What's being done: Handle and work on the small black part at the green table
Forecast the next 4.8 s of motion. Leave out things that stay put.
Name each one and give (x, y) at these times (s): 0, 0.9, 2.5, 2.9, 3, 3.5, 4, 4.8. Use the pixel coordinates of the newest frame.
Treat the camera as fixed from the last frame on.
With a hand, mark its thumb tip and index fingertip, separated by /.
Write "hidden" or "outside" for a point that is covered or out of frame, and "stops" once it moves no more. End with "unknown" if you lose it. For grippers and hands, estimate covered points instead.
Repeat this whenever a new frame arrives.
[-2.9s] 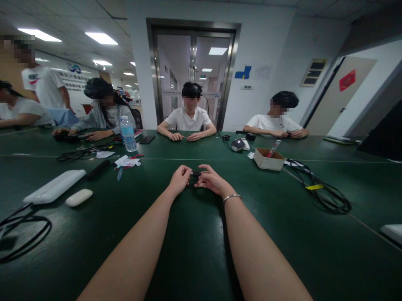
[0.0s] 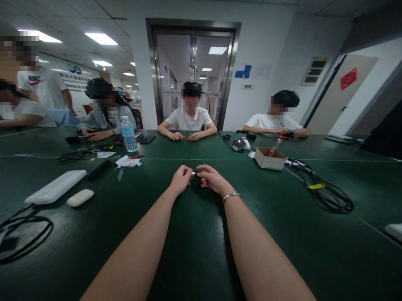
small black part with metal tip: (196, 175) (196, 172) hidden (227, 191) (202, 178) (197, 175) (196, 176) (195, 172)

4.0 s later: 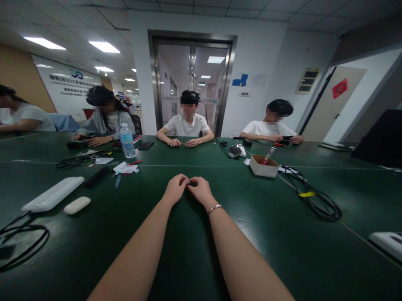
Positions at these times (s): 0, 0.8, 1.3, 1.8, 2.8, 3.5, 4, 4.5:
right hand: (188, 185)/(187, 182) (195, 178)/(194, 175) stops

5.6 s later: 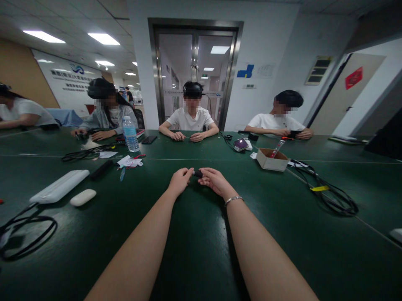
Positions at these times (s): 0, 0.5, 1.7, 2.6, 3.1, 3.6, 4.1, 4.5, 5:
left hand: (193, 169)/(191, 177) (193, 171)/(193, 170) stops

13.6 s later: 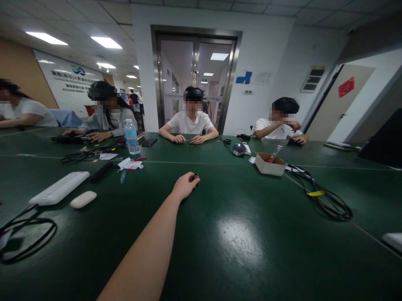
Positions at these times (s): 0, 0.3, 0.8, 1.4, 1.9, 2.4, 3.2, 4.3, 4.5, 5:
left hand: (199, 179)/(198, 179) (200, 179)/(198, 180) (199, 179)/(196, 177) (194, 174)/(193, 174) (192, 171)/(191, 170) (193, 174)/(193, 172) (192, 172)/(192, 173) (191, 171)/(191, 177) (191, 171)/(191, 179) (187, 170)/(188, 184)

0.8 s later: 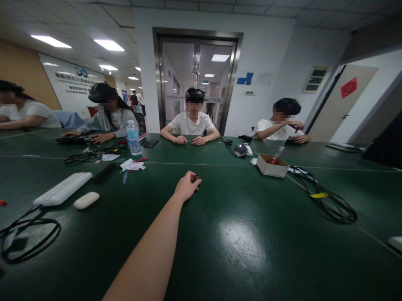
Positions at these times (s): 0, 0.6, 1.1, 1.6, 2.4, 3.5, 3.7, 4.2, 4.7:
left hand: (200, 181)/(197, 178) (196, 176)/(195, 175) (194, 172)/(193, 172) (195, 175)/(195, 173) (194, 173)/(193, 174) (193, 172)/(193, 178) (193, 172)/(192, 180) (189, 172)/(190, 185) (191, 172)/(190, 180)

